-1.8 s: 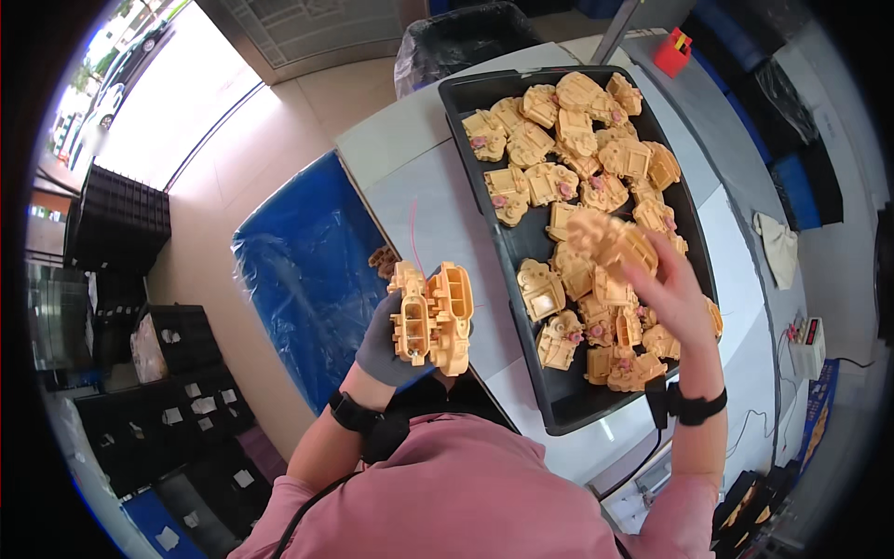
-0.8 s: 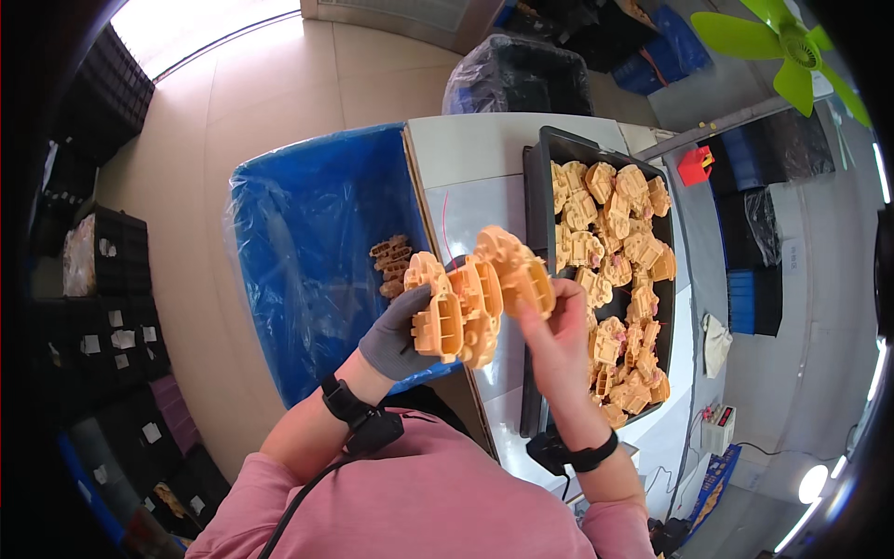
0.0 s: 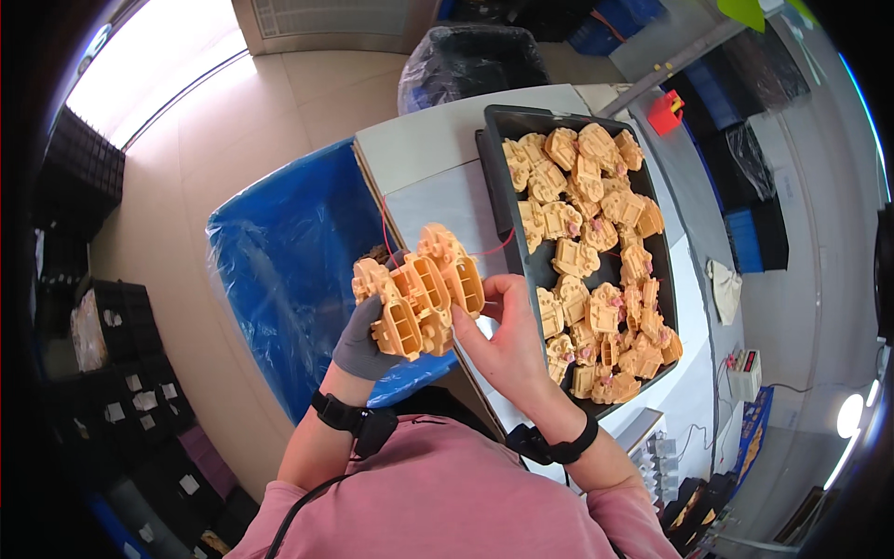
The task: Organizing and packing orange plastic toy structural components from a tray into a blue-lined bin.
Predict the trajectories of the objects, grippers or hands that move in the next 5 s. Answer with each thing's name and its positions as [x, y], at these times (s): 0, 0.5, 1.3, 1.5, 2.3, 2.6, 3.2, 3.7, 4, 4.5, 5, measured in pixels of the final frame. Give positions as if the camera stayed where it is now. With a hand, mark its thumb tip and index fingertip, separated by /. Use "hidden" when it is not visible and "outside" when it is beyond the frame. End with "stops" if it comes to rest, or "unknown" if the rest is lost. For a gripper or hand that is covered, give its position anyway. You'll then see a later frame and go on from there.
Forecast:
pair of orange plastic toy housings: [402, 306] [400, 323] [371, 352] [361, 354] [281, 332] [285, 317] [307, 234] [350, 225] [357, 230] [362, 229] [368, 234]
orange plastic toy housing: [453, 268] [442, 290] [418, 313] [413, 316] [320, 292] [319, 285] [340, 244] [371, 243] [373, 248] [375, 251] [368, 256]
orange plastic toy housing: hidden hidden [545, 296] [482, 282] [369, 290] [347, 286] [350, 254] [376, 257] [376, 262] [376, 267] [370, 271]
left hand: [372, 293]/[402, 259] [346, 288]/[392, 256] [331, 319]/[383, 301] [321, 323]/[375, 300] [263, 327]/[282, 296] [270, 312]/[293, 289] [306, 227]/[317, 228] [340, 247]/[349, 220] [351, 228]/[356, 221] [353, 221]/[351, 219] [367, 230]/[370, 208]
right hand: [455, 314]/[479, 292] [540, 284]/[540, 270] [553, 317]/[559, 247] [489, 311]/[499, 221] [363, 311]/[378, 300] [335, 313]/[351, 282] [342, 261]/[352, 260] [358, 258]/[368, 259] [358, 258]/[370, 259] [372, 255]/[392, 253] [370, 249]/[381, 228]

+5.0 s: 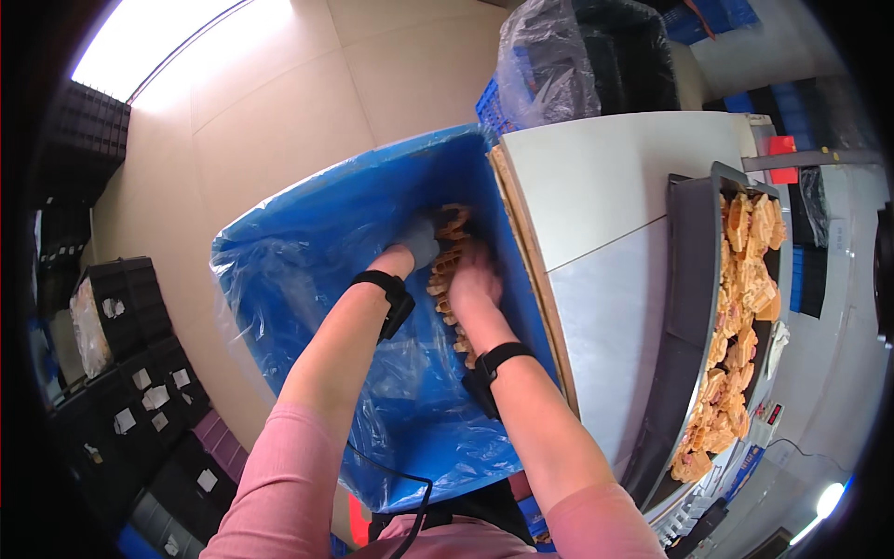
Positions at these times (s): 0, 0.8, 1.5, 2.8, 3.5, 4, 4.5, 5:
orange plastic toy housing: [751, 275] [751, 275] [643, 388] [506, 382] [405, 255] [439, 201] [431, 199] [439, 200]
orange plastic toy housing: [770, 238] [770, 238] [770, 238] [559, 471] [424, 283] [441, 211] [433, 212] [441, 214]
left hand: [445, 243]/[448, 210] [424, 263]/[403, 224] [693, 392]/[701, 377] [540, 463]/[524, 387] [417, 309]/[389, 243] [423, 237]/[426, 182] [417, 236]/[413, 184] [413, 225]/[422, 177]
right hand: [449, 272]/[465, 244] [733, 313]/[747, 287] [743, 348]/[737, 301] [581, 467]/[583, 425] [547, 266]/[569, 215] [547, 267]/[563, 218] unknown

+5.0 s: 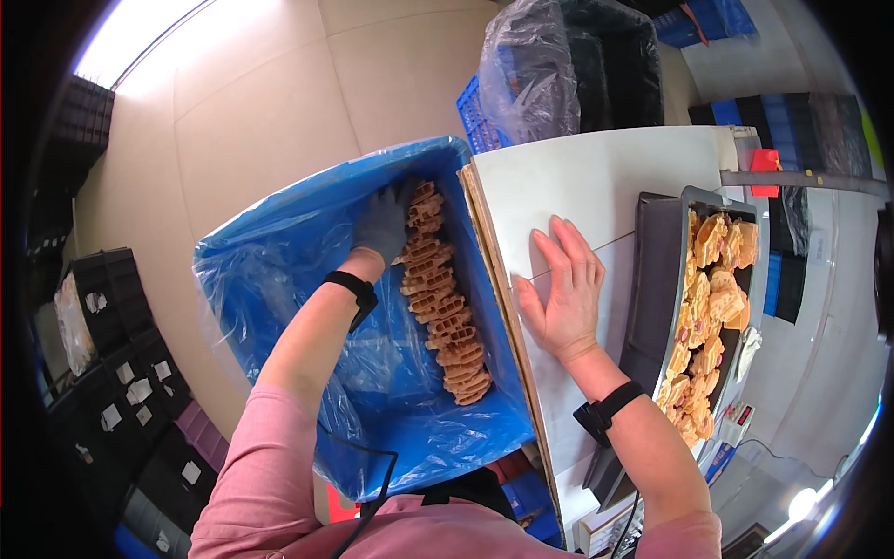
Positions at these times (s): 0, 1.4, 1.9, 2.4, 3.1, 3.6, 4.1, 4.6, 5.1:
orange plastic toy housing: [423, 200] [419, 202] [407, 197] [402, 193] [496, 337] hidden hidden hidden hidden
orange plastic toy housing: [425, 217] [425, 222] [416, 220] [415, 211] [499, 352] hidden hidden hidden hidden
orange plastic toy housing: hidden hidden hidden hidden [690, 465] [671, 434] [652, 532] [633, 524] [639, 519]
orange plastic toy housing: hidden hidden hidden hidden hidden hidden hidden [665, 475] [633, 481]
left hand: [397, 224]/[408, 177] [390, 211]/[410, 180] [383, 222]/[398, 191] [407, 222]/[378, 194] [308, 396]/[301, 350] [532, 525]/[549, 492] [634, 505]/[638, 494] [616, 483]/[619, 474] [623, 486]/[620, 462]

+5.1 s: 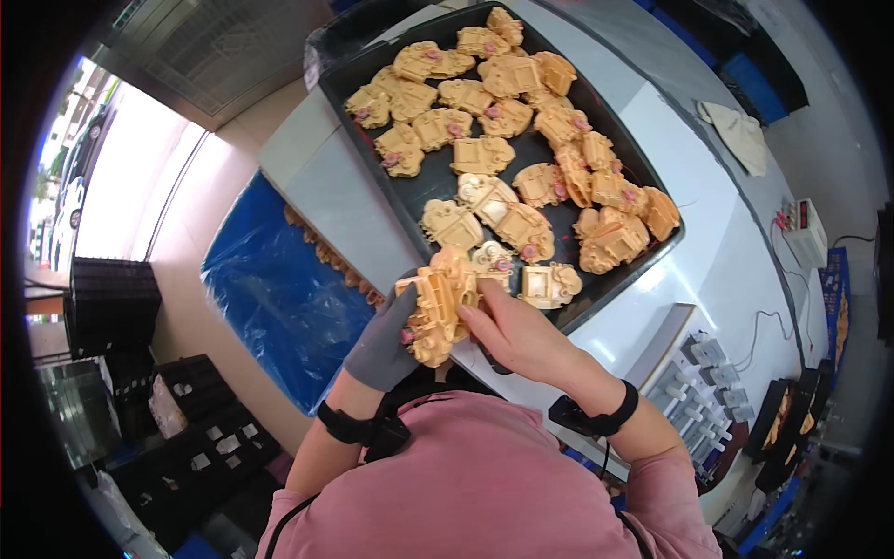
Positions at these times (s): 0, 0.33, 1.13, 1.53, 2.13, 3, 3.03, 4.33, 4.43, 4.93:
orange plastic toy housing: [429, 317] [419, 334] [379, 320] [397, 351] [349, 335] [288, 357] [284, 356] [354, 315] [356, 315] [352, 307]
orange plastic toy housing: [455, 286] [446, 310] [410, 291] [439, 327] [380, 305] [334, 334] [331, 334] [371, 327] stops
orange plastic toy housing: [612, 238] [612, 238] [509, 338] [484, 363] [426, 328] [365, 358] [359, 358] [368, 335] stops
orange plastic toy housing: [550, 285] hidden hidden hidden [538, 288] [365, 351] [354, 351] [379, 345] [380, 343] [384, 349]
left hand: [403, 283]/[431, 271] [402, 301]/[432, 290] [355, 283]/[414, 261] [393, 320]/[432, 297] [341, 292]/[395, 268] [299, 323]/[334, 302] [295, 325]/[325, 305] [359, 305]/[365, 312] [363, 303]/[367, 311] [360, 319]/[362, 308]
right hand: [463, 310]/[476, 299] [525, 270]/[531, 251] [532, 325]/[512, 286] [504, 331]/[469, 325] [549, 301]/[542, 258] [395, 331]/[345, 314] [380, 332]/[330, 314] [390, 337]/[379, 318] [390, 336]/[380, 319] [393, 337]/[396, 334]

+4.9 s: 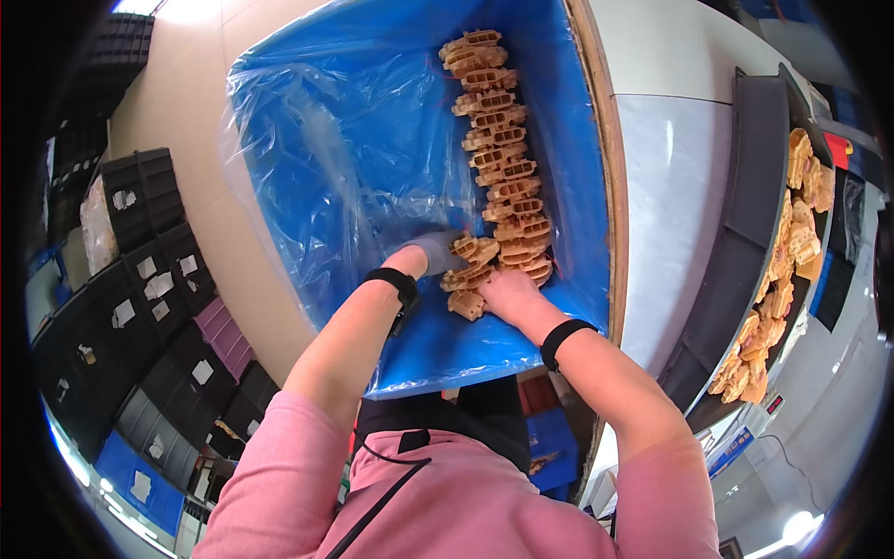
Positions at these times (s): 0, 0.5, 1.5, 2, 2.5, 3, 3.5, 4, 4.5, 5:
orange plastic toy housing: [735, 324] [735, 324] [735, 324] [735, 324] [735, 324] [735, 324] [735, 324] [735, 324] [712, 311] [729, 395]
left hand: [470, 263]/[466, 237] [464, 275]/[466, 226] [452, 281]/[476, 219] [457, 274]/[477, 216] [479, 252]/[477, 227] [449, 262]/[464, 220] [429, 247]/[452, 212] [413, 360]/[421, 281] [722, 389]/[728, 342] [748, 412]/[751, 371]
right hand: [492, 301]/[492, 295] [480, 295]/[477, 289] [463, 303]/[463, 295] [468, 302]/[462, 293] [483, 286]/[472, 271] [637, 390]/[637, 362] [679, 456]/[686, 436] [736, 337]/[755, 318] [704, 324]/[728, 287] [770, 375]/[771, 321]

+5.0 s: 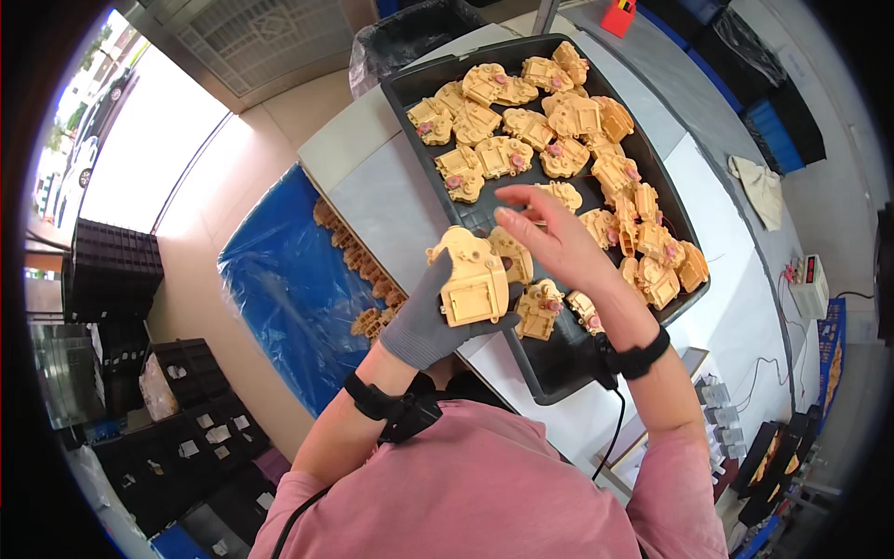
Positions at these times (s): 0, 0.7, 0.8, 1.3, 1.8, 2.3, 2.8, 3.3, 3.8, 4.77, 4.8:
orange plastic toy housing: [471, 277] [437, 278] [438, 273] [431, 274] [466, 290] [473, 316] [474, 324] [435, 331] [399, 335] [424, 329] [425, 329]
orange plastic toy housing: [511, 254] [550, 235] [552, 244] [523, 239] [502, 263] [506, 287] [504, 296] [470, 311] [427, 310] [442, 300] [443, 300]
orange plastic toy housing: [560, 197] [560, 197] [560, 197] [560, 197] [560, 197] [560, 197] [560, 197] [560, 197] [547, 196] [487, 309] [488, 308]
left hand: [472, 271]/[490, 246] [416, 272]/[430, 248] [407, 264]/[429, 242] [398, 273]/[416, 248] [480, 318]/[454, 284] [467, 296]/[469, 257] [468, 319]/[477, 275] [432, 297]/[452, 270] [378, 297]/[425, 280] [400, 294]/[432, 280] [400, 293]/[433, 280]
right hand: [499, 231]/[504, 201] [551, 250]/[555, 220] [549, 264]/[547, 220] [545, 277]/[541, 230] [507, 279]/[507, 275] [510, 284]/[511, 289] [501, 287]/[510, 297] [476, 306]/[483, 312] [559, 218]/[547, 190] [483, 302]/[481, 288] [486, 297]/[485, 288]

